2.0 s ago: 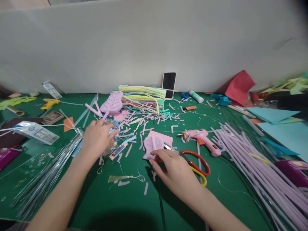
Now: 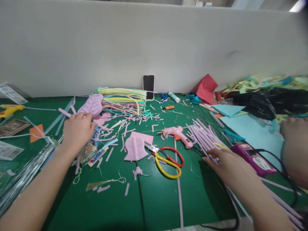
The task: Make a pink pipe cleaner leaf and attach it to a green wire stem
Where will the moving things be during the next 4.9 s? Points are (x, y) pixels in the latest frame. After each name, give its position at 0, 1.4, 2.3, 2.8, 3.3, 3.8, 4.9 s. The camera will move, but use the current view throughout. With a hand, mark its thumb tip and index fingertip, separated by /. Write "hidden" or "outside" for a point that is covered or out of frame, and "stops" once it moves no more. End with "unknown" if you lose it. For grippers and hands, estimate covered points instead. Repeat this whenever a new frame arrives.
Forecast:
pink pipe cleaner leaf on green wire stem: (136, 148) (136, 148) (135, 150) (134, 150) (137, 150) (138, 151) (125, 152)
long pink pipe cleaner: (179, 184) (181, 187) (234, 144) (197, 133) (204, 147) (190, 149) (204, 144)
left hand: (97, 122)/(93, 120) (117, 131)/(115, 135) (132, 144)/(130, 136) (133, 144)/(132, 136) (131, 144)/(130, 135) (132, 165)/(131, 164) (119, 161)/(119, 155)
right hand: (204, 157)/(207, 155) (173, 138)/(178, 139) (215, 102)/(207, 104) (166, 136)/(161, 143) (145, 164)/(147, 167) (150, 160)/(151, 163) (155, 153)/(155, 155)

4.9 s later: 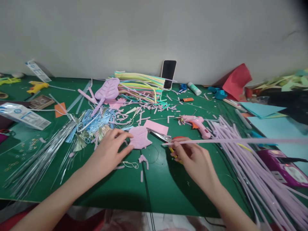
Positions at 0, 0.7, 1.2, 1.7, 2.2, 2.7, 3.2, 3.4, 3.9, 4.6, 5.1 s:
pink pipe cleaner leaf on green wire stem: (140, 138) (146, 137) (138, 137) (161, 137) (161, 138) (160, 140) (160, 139) (159, 139) (158, 138) stops
long pink pipe cleaner: (229, 141) (212, 121) (218, 131) (231, 142) (228, 151) (230, 177) (220, 150) (216, 139) (171, 125) (146, 118) (144, 117)
left hand: (134, 144)/(134, 139) (141, 138)/(137, 124) (133, 139)/(136, 132) (153, 143)/(153, 139) (152, 147)/(151, 149) (152, 155)/(154, 155) (156, 155)/(160, 151) (160, 154)/(162, 147) (160, 152)/(159, 142) (161, 158)/(162, 139) (161, 152)/(160, 149)
right hand: (172, 143)/(170, 145) (169, 146)/(171, 148) (166, 153)/(165, 153) (173, 149)/(175, 153) (174, 151)/(173, 153) (172, 156)/(171, 159) (176, 156)/(167, 159) (170, 155)/(166, 163) (162, 153)/(162, 161) (159, 149)/(155, 151) (159, 152)/(160, 151)

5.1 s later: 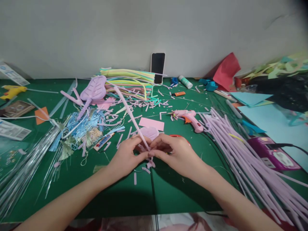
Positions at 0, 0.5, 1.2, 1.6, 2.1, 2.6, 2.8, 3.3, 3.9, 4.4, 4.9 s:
pink pipe cleaner leaf on green wire stem: (148, 136) (148, 137) (148, 138) (147, 140) (150, 143) (150, 143) (150, 142) (150, 143) (149, 143) (157, 142) (158, 143)
long pink pipe cleaner: (132, 117) (106, 149) (108, 143) (92, 194) (86, 190) (104, 198) (105, 192) (87, 186) (98, 178) (134, 157) (128, 162)
left hand: (153, 152)/(152, 149) (152, 153)/(148, 154) (152, 156)/(148, 156) (144, 164)/(145, 167) (134, 171)/(136, 176) (146, 169)/(148, 164) (145, 162)/(143, 167) (143, 165)/(139, 175) (145, 163)/(133, 152) (155, 167)/(144, 154) (159, 168)/(151, 164)
right hand: (150, 152)/(151, 152) (154, 156)/(153, 155) (151, 156)/(153, 157) (159, 154)/(159, 157) (170, 157)/(169, 160) (162, 163)/(157, 164) (163, 160)/(157, 162) (163, 163)/(162, 168) (172, 173)/(176, 155) (165, 179)/(166, 167) (164, 173)/(163, 172)

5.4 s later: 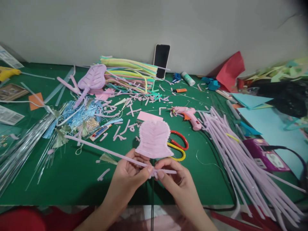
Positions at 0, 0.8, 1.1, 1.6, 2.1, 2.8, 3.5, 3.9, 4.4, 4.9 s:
pink pipe cleaner leaf on green wire stem: (154, 140) (152, 137) (150, 137) (150, 137) (149, 137) (149, 138) (150, 138) (150, 137) (150, 136) (157, 133)
long pink pipe cleaner: (120, 157) (123, 158) (115, 157) (115, 154) (118, 152) (120, 153) (115, 152) (114, 152) (100, 150) (107, 142)
left hand: (153, 165)/(149, 158) (156, 166)/(152, 169) (155, 166)/(151, 168) (155, 169)/(150, 165) (155, 168)/(150, 167) (154, 168)/(149, 166) (156, 170)/(151, 166) (155, 170)/(150, 166) (144, 157)/(140, 151) (93, 146)/(84, 135)
right hand: (155, 169)/(155, 171) (159, 184)/(158, 172) (155, 182)/(155, 177) (154, 186)/(154, 178) (157, 189)/(155, 179) (159, 187)/(155, 181) (151, 182)/(155, 180) (152, 174)/(154, 179) (152, 173)/(155, 178) (154, 167)/(153, 170)

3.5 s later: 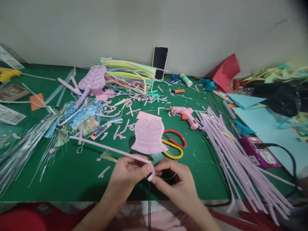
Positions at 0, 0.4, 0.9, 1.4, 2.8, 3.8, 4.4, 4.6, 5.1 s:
pink pipe cleaner leaf on green wire stem: (149, 136) (149, 136) (149, 134) (156, 132) (160, 132) (159, 131) (163, 129) stops
long pink pipe cleaner: (116, 150) (115, 149) (101, 147) (108, 140) (129, 154) (117, 177) (144, 171) (126, 169) (134, 170)
left hand: (154, 166)/(150, 163) (154, 167)/(149, 163) (144, 154)/(140, 149) (95, 144)/(86, 134) (136, 172)/(138, 151) (113, 172)/(119, 138) (139, 173)/(145, 175) (148, 175)/(149, 158) (152, 171)/(158, 158)
right hand: (151, 178)/(154, 176) (151, 170)/(153, 175) (151, 169)/(154, 175) (153, 164)/(152, 167) (157, 164)/(157, 170) (157, 162)/(157, 170) (162, 159)/(162, 170) (158, 160)/(158, 170) (161, 157)/(160, 168)

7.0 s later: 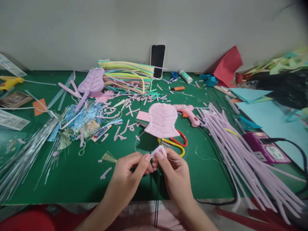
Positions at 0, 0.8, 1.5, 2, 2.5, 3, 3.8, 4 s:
pink pipe cleaner leaf on green wire stem: (163, 121) (165, 120) (162, 120) (163, 121) (168, 121) (157, 124) (136, 116) (139, 119)
long pink pipe cleaner: (151, 157) (152, 156) (152, 156) (159, 162) (140, 197) (139, 190) (147, 189) (152, 191)
left hand: (150, 155)/(151, 175) (150, 155)/(151, 176) (151, 156)/(152, 176) (160, 166)/(155, 183) (155, 163)/(148, 186) (123, 120)/(112, 144) (135, 125)/(137, 130) (139, 127)/(142, 133)
right hand: (158, 152)/(155, 159) (161, 152)/(155, 158) (159, 152)/(156, 158) (162, 148)/(161, 158) (161, 147)/(162, 159) (153, 150)/(155, 161) (148, 161)/(147, 154) (144, 153)/(136, 152)

